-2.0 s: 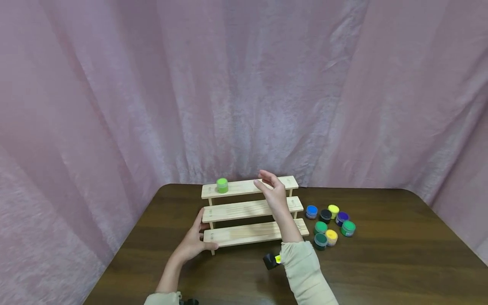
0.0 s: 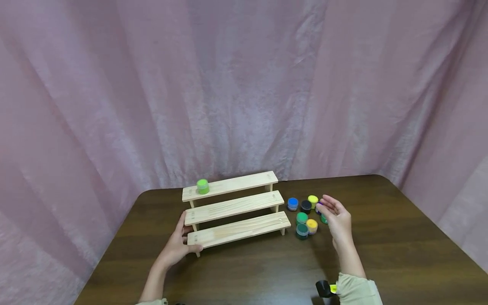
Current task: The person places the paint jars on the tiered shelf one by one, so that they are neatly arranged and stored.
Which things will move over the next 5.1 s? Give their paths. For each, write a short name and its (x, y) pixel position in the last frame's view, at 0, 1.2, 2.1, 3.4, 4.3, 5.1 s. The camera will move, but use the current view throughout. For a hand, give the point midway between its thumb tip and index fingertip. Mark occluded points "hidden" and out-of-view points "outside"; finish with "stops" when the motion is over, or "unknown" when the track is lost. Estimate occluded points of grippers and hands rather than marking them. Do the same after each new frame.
orange-yellow paint jar: (312, 226) (312, 226) (312, 226) (316, 222) (292, 205) (274, 202)
right hand: (317, 199) (311, 218) (308, 222) (313, 218) (290, 201) (271, 198)

